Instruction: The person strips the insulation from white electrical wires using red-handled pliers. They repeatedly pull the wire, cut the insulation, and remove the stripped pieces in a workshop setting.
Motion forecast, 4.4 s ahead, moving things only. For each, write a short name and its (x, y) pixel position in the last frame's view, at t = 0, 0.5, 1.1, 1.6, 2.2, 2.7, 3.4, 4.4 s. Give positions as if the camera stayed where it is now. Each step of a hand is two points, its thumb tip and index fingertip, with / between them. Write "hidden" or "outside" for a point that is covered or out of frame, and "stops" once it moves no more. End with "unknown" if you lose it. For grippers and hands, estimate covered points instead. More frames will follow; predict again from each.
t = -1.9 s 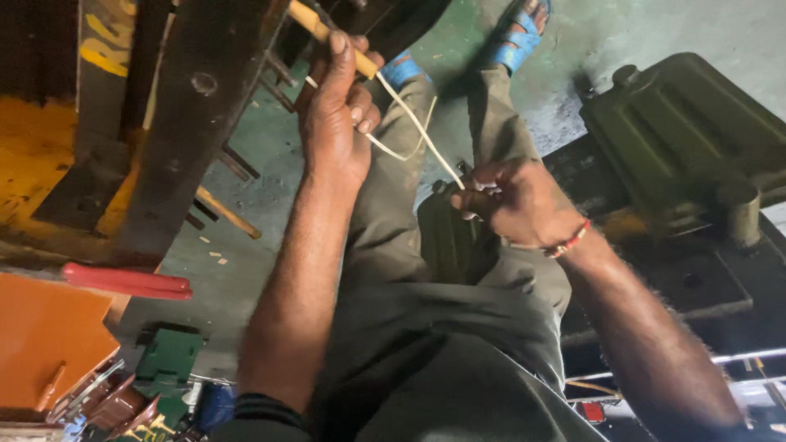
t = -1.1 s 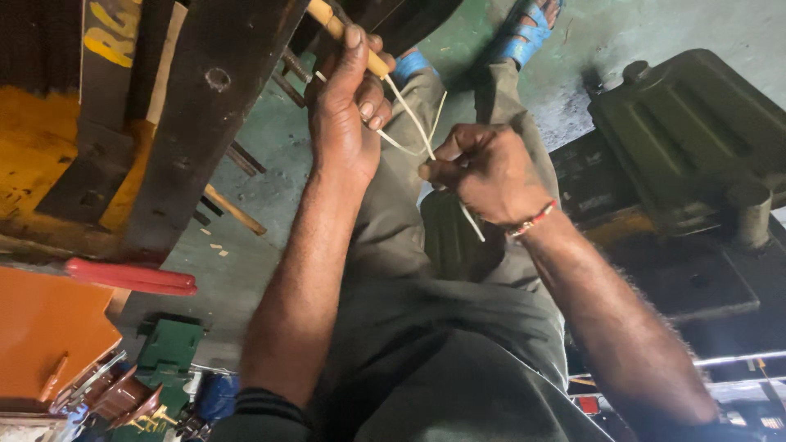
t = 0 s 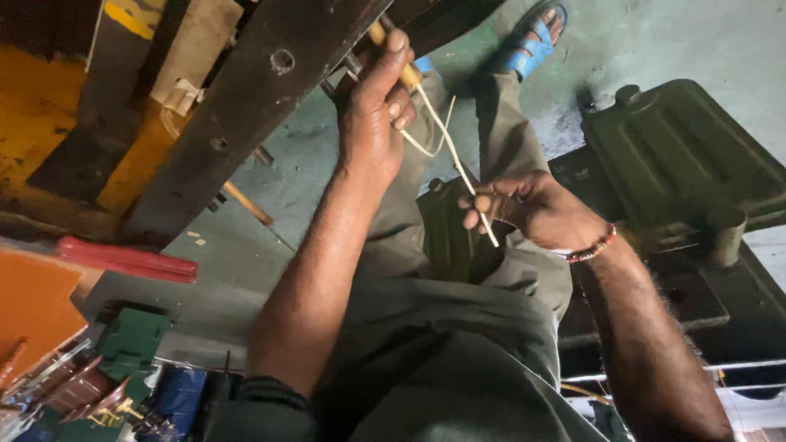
white wire with yellow sleeve: (432, 113) (435, 107) (442, 105) (433, 103) (447, 89) stops
long white insulation sleeve: (430, 155) (432, 153) (431, 152) (425, 150) (604, 327) outside outside (734, 81)
left hand: (393, 45)/(400, 48) (396, 39)/(402, 47) (407, 44)/(410, 50) (401, 45)/(395, 55) (550, 260)/(663, 242) (751, 38)/(715, 8) outside outside
right hand: (482, 207)/(471, 207) (470, 204)/(462, 191) (489, 186)/(479, 188) (463, 203)/(470, 206) (697, 274)/(660, 215) outside outside outside/(752, 132)

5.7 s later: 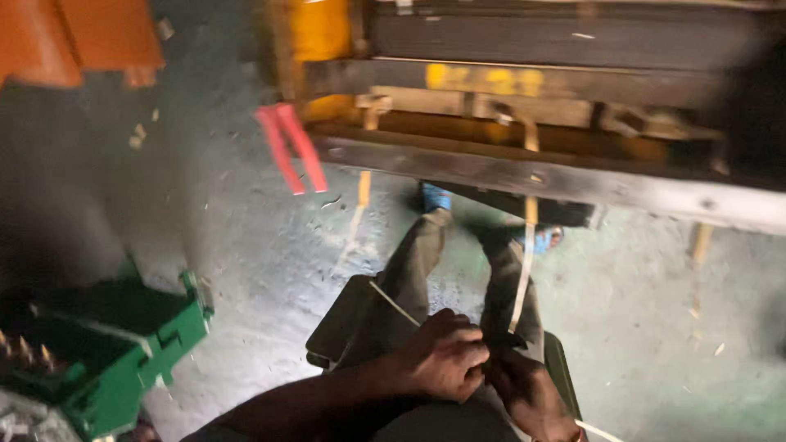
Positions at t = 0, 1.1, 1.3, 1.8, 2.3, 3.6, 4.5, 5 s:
red-handled pliers: (282, 129) (542, 362) (563, 428) outside outside outside outside outside
long white insulation sleeve: (415, 322) (472, 349) (526, 389) outside outside outside (628, 428) (442, 422)
left hand: (476, 371)/(467, 362) (453, 355)/(457, 356) (521, 406)/(520, 408) outside outside outside outside/(643, 420) (512, 384)/(518, 369)
right hand: (488, 370)/(486, 357) (550, 423)/(512, 398) outside outside outside outside outside outside

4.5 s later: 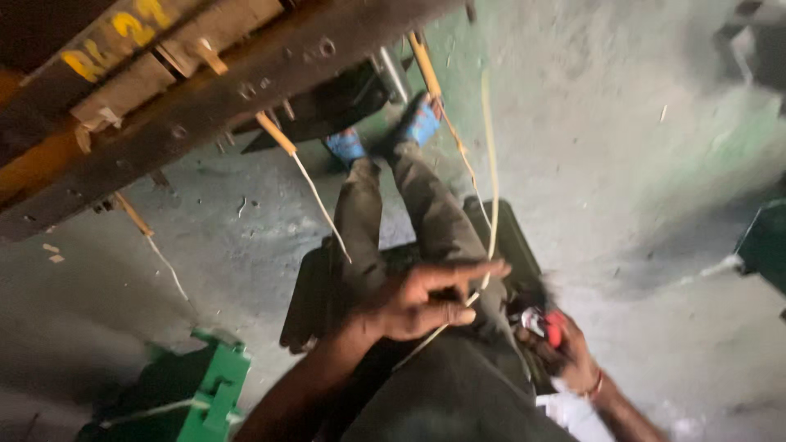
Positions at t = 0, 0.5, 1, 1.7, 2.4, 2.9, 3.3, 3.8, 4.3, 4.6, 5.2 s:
red-handled pliers: (544, 324) outside (520, 50) stops
white wire with yellow sleeve: (448, 125) (448, 125) (448, 125) (448, 125) (438, 148) (442, 142) (447, 139) (437, 138) stops
long white insulation sleeve: (484, 285) (382, 352) (424, 306) (409, 251) (476, 243) (478, 269) (435, 247) (416, 246) (407, 242) stops
short white insulation sleeve: hidden hidden (442, 159) (537, 271) (448, 142) (472, 172) (477, 181) (550, 194) (456, 222) (483, 212) (467, 220)
left hand: (464, 320)/(492, 271) (430, 284)/(431, 267) (436, 245)/(425, 235) (430, 132)/(435, 119) (435, 191)/(447, 194) (442, 198)/(452, 211) (440, 174)/(440, 174) (439, 166)/(437, 175) (438, 169)/(439, 149) (438, 168)/(433, 170) (440, 170)/(444, 173)
right hand: (519, 329)/(521, 302) outside (450, 293)/(471, 256) (564, 238)/(559, 232) (441, 153)/(426, 166) (449, 179)/(437, 185) (456, 186)/(462, 193) (533, 173)/(517, 190) (443, 191)/(434, 195) (453, 192)/(465, 191) (472, 182)/(454, 180)

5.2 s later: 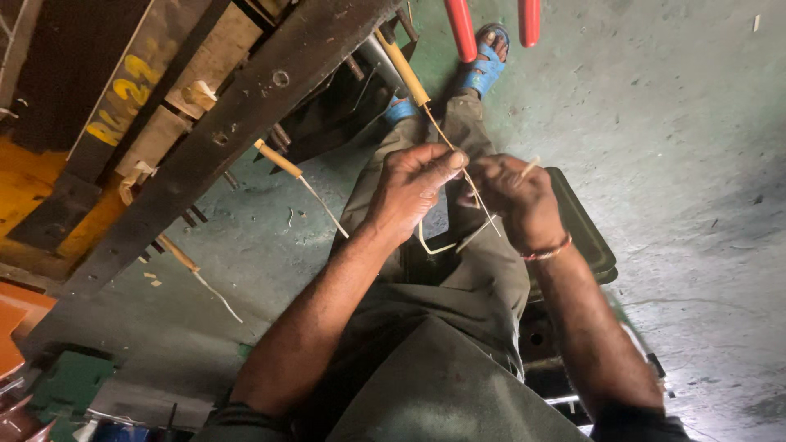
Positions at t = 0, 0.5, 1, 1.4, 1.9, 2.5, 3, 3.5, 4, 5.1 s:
long white insulation sleeve: (426, 248) (419, 246) (409, 246) (411, 248) (422, 249) (426, 253) (422, 253) (415, 249) (416, 245) (410, 225)
short white insulation sleeve: (495, 214) (483, 211) (494, 179) (560, 214) (504, 259) (505, 258) (489, 223) (516, 289) (494, 238) (479, 231)
left hand: (456, 163)/(462, 165) (456, 163)/(463, 164) (445, 166)/(447, 163) (451, 169)/(453, 172) (453, 174)/(458, 175) (455, 169)/(460, 173) (457, 169)/(464, 174) (453, 167)/(463, 174) (452, 163)/(459, 169) (440, 123)/(453, 149)
right hand: (494, 171)/(474, 171) (478, 171)/(466, 179) (465, 198)/(459, 172) (553, 174)/(556, 153) (498, 264)/(495, 244) (489, 250)/(486, 239) (477, 217)/(470, 223) (490, 229)/(480, 234) (473, 201)/(472, 203) (448, 181)/(456, 173)

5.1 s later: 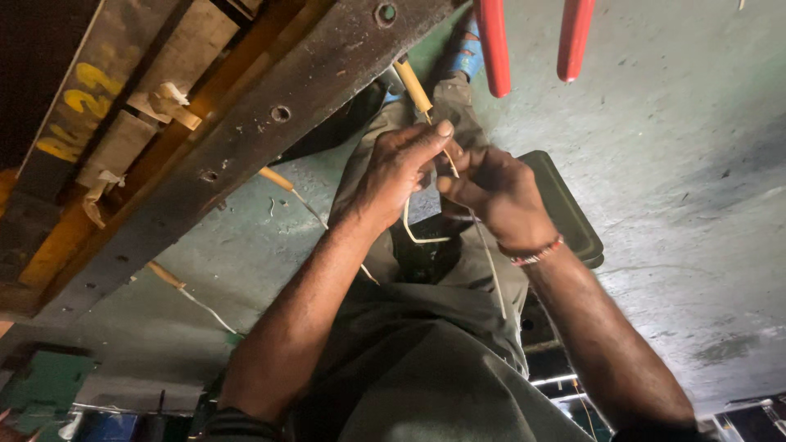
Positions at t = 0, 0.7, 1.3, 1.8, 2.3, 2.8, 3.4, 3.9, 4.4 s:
white wire with yellow sleeve: (447, 155) (439, 143) (439, 138) (434, 132) (436, 136) (439, 137) (438, 134) (439, 128) (456, 145)
long white insulation sleeve: (411, 236) (414, 204) (411, 194) (410, 192) (410, 189) (410, 187) (412, 187) (415, 186) (450, 276)
short white insulation sleeve: (483, 239) (464, 184) (480, 209) (465, 190) (459, 184) (462, 180) (461, 177) (466, 172) (472, 179)
left hand: (442, 129)/(454, 154) (415, 91)/(429, 97) (401, 80)/(413, 91) (402, 75)/(410, 87) (404, 72)/(415, 88) (406, 69)/(416, 85) (403, 68)/(414, 86) (406, 70)/(414, 88) (385, 186)/(399, 173)
right hand: (450, 187)/(458, 179) (445, 180)/(452, 165) (434, 171)/(446, 155) (427, 162)/(452, 159) (449, 166)/(453, 171) (470, 181)/(460, 192) (467, 186)/(457, 195) (476, 186)/(461, 194) (519, 188)/(530, 142)

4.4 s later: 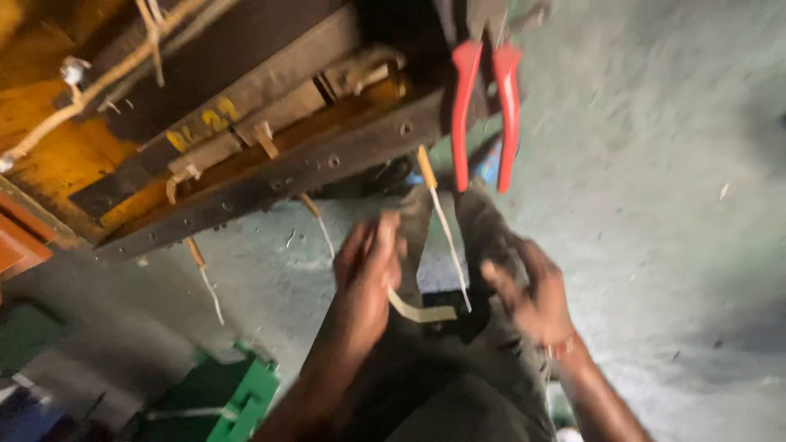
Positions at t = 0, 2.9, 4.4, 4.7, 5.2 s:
red-handled pliers: (486, 80) (436, 324) (425, 302) (424, 302) (415, 315)
white wire with yellow sleeve: (442, 219) (442, 219) (427, 205) (422, 206) (434, 221)
right hand: (485, 266)/(502, 236) (406, 331)/(424, 323) (405, 290)/(423, 298) (406, 288)/(422, 297) (384, 313)/(405, 300)

